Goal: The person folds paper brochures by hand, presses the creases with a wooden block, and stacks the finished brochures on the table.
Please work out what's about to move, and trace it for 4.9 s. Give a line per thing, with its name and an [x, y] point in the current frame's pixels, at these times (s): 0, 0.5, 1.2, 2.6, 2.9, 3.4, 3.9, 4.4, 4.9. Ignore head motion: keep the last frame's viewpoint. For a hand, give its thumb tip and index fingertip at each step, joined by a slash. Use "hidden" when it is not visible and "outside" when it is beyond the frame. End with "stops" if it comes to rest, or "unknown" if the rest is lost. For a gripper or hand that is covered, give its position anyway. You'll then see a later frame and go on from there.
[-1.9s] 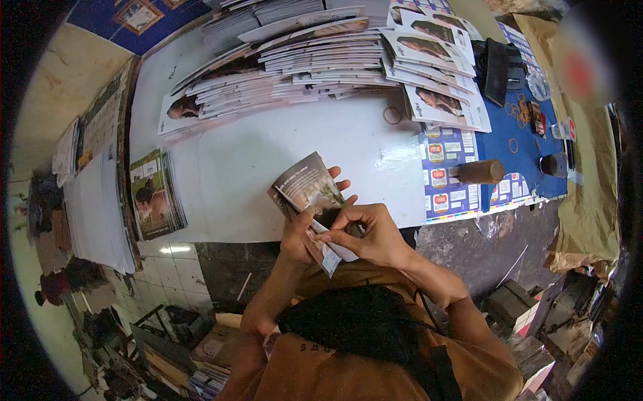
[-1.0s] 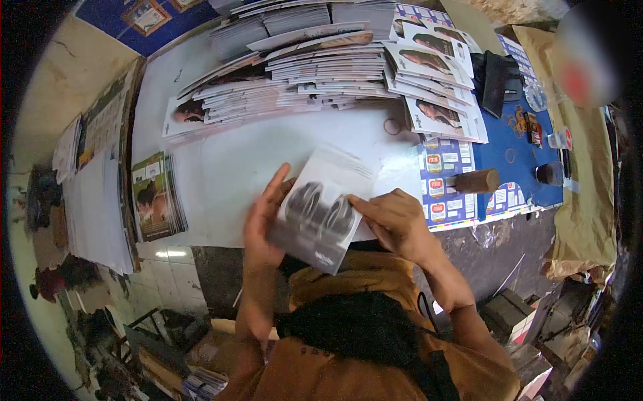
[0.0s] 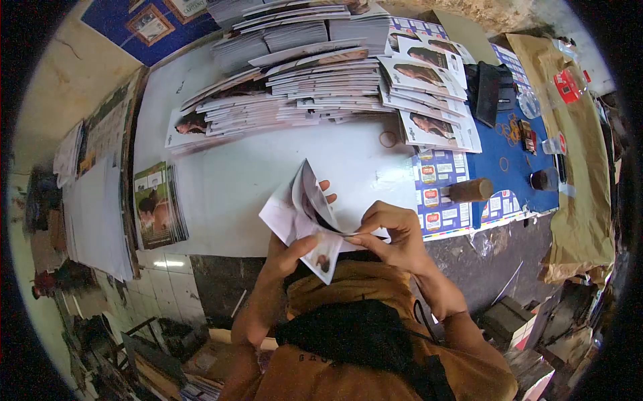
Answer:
wooden block: [470, 190] [470, 190] [470, 190] [470, 190] [470, 190] [470, 190] [354, 234] [347, 188] [477, 201]
folded paper brochure: [306, 219] [313, 217] [352, 208] [318, 199] [318, 200] [326, 205] [323, 200] [326, 205] [326, 218]
left hand: [319, 238]/[305, 178] [342, 263]/[323, 174] [336, 277]/[351, 219] [306, 226]/[297, 200] [307, 226]/[299, 201] [308, 227]/[303, 202] [309, 227]/[304, 201] [309, 228]/[304, 201] [309, 224]/[328, 185]
right hand: [352, 240]/[354, 236] [341, 252]/[340, 239] [386, 195]/[386, 186] [324, 217]/[324, 183] [324, 218]/[324, 184] [454, 201]/[506, 194] [376, 249]/[349, 229] [358, 197]/[337, 182] [470, 205]/[485, 189]

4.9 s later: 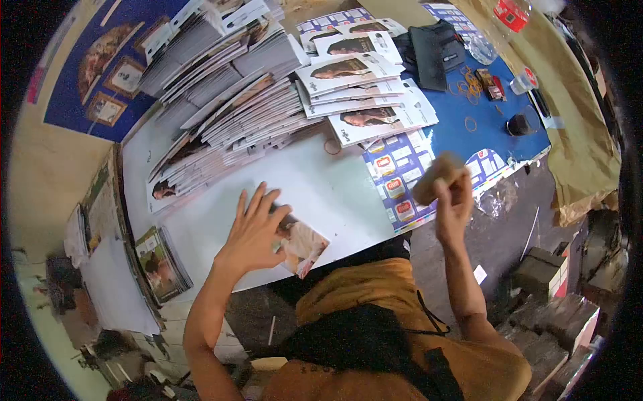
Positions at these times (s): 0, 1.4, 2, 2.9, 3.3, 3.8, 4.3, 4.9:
wooden block: [437, 178] [461, 169] stops
folded paper brochure: [296, 239] [341, 62] stops
folded paper brochure: [161, 265] [159, 263] [270, 202] [271, 233] [280, 245] [259, 254] [277, 241] [276, 240]
left hand: [280, 249]/[285, 209] [184, 265]/[164, 259] [249, 264]/[222, 211] [223, 251]/[267, 210] [266, 238]/[258, 214] [301, 275]/[232, 222] [276, 250]/[276, 212] [267, 243]/[285, 218]
right hand: [434, 184]/[449, 160] [517, 197]/[527, 163] [311, 256]/[287, 235] [306, 231]/[294, 206] [321, 249]/[287, 228] [298, 273]/[293, 270] [291, 279]/[297, 254] [290, 272]/[290, 247]

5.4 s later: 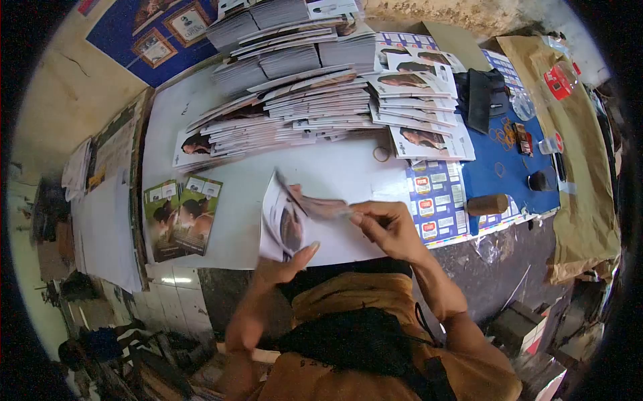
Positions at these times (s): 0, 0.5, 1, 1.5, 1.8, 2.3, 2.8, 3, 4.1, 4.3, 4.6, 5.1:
wooden block: [487, 206] [487, 206] [487, 206] [487, 206] [487, 206] [487, 206] [487, 206] [487, 206] [487, 206] [489, 203] [358, 240] [320, 171]
folded paper brochure: [294, 216] [345, 217] [325, 212] [317, 213] [313, 214] [314, 214] [314, 214] [313, 214] [320, 216] [320, 215] [317, 214] [320, 219]
left hand: [311, 244]/[291, 198] [337, 284]/[344, 221] [344, 237]/[328, 196] [293, 227]/[288, 206] [296, 232]/[287, 207] [299, 232]/[289, 208] [300, 233]/[293, 210] stops
right hand: [354, 220]/[345, 213] [384, 204]/[384, 183] [342, 232]/[343, 195] [325, 226]/[328, 190] [321, 230]/[321, 193] stops

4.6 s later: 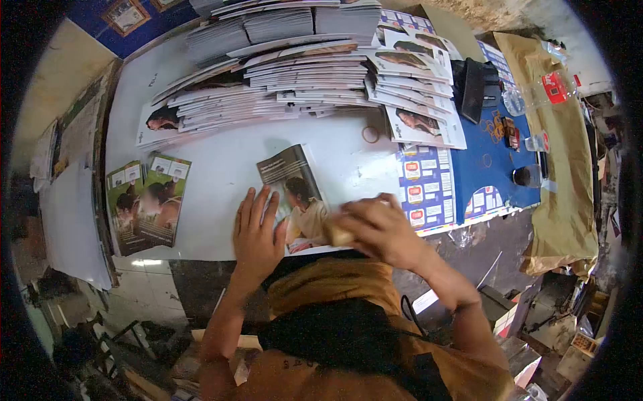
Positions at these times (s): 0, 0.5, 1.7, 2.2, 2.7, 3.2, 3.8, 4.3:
wooden block: [347, 231] [304, 150] [465, 197] [450, 188] [450, 201] [456, 197] [447, 198] [447, 198]
folded paper brochure: [296, 197] [299, 204] [267, 233] [441, 64] [404, 62] [413, 64] stops
folded paper brochure: [163, 200] [163, 200] [163, 200] [163, 200] [163, 200] [161, 189] [175, 195] [332, 229]
left hand: [281, 222]/[275, 193] [283, 223]/[276, 193] [263, 243]/[260, 205] [452, 97]/[478, 86] [418, 99]/[425, 71] [175, 201]/[142, 187] [159, 224]/[145, 214] [291, 256]/[295, 225]
right hand: [355, 240]/[340, 214] [308, 157]/[293, 137] [476, 197]/[475, 187] [447, 189]/[458, 178] [432, 192]/[454, 182] [447, 187]/[467, 178] [471, 217]/[484, 196] [382, 267]/[394, 254]

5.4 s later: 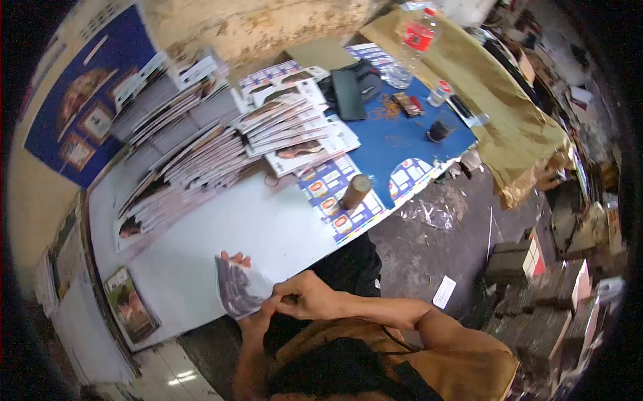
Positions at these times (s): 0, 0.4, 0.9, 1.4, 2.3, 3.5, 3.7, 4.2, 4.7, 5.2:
wooden block: [355, 192] [355, 192] [355, 192] [355, 192] [355, 192] [355, 192] [355, 192] [320, 208] [237, 203] [305, 239]
folded paper brochure: [243, 287] [234, 298] [236, 293] [252, 269] [253, 245] [243, 251] [249, 251] [248, 246] [252, 247] [251, 230]
left hand: [281, 294]/[224, 256] [240, 314]/[220, 269] [264, 306]/[228, 264] [237, 302]/[231, 257] [287, 265]/[262, 235] [241, 272]/[229, 254] [240, 272]/[229, 254] [241, 269]/[230, 256] [260, 266]/[229, 251] [282, 247]/[272, 222]
right hand: [275, 309]/[281, 305] [266, 335]/[261, 306] [261, 315]/[266, 307] [279, 279]/[257, 248] [269, 260]/[260, 234] [253, 263]/[245, 234] [263, 261]/[259, 224] [321, 212]/[322, 189] [247, 207]/[234, 190] [313, 236]/[299, 221]

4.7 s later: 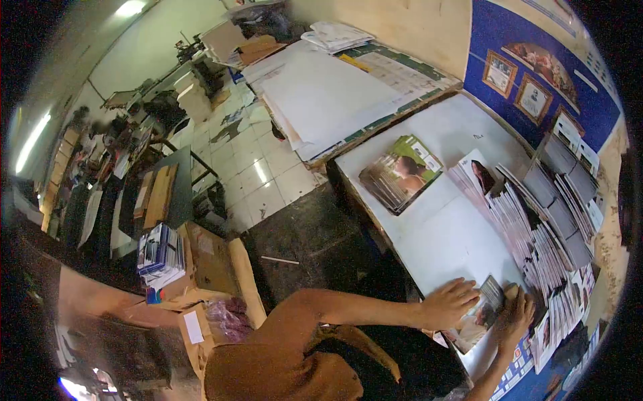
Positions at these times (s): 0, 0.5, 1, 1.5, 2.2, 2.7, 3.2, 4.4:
wooden block: [512, 296] [484, 364] [498, 364] [511, 363] hidden hidden hidden [482, 334]
folded paper brochure: [476, 315] [484, 307] [456, 302] hidden hidden hidden hidden hidden
folded paper brochure: [404, 172] [404, 172] [404, 172] [404, 172] [404, 172] [400, 177] hidden [386, 281]
left hand: [459, 324]/[476, 297] [472, 339]/[492, 326] [459, 296]/[468, 277] unknown
right hand: [509, 305]/[521, 289] [485, 368]/[497, 355] [510, 354]/[519, 354] [500, 354]/[512, 356] [507, 352]/[519, 350] [506, 309]/[512, 304] [492, 317]/[517, 304] [326, 400]/[308, 373]

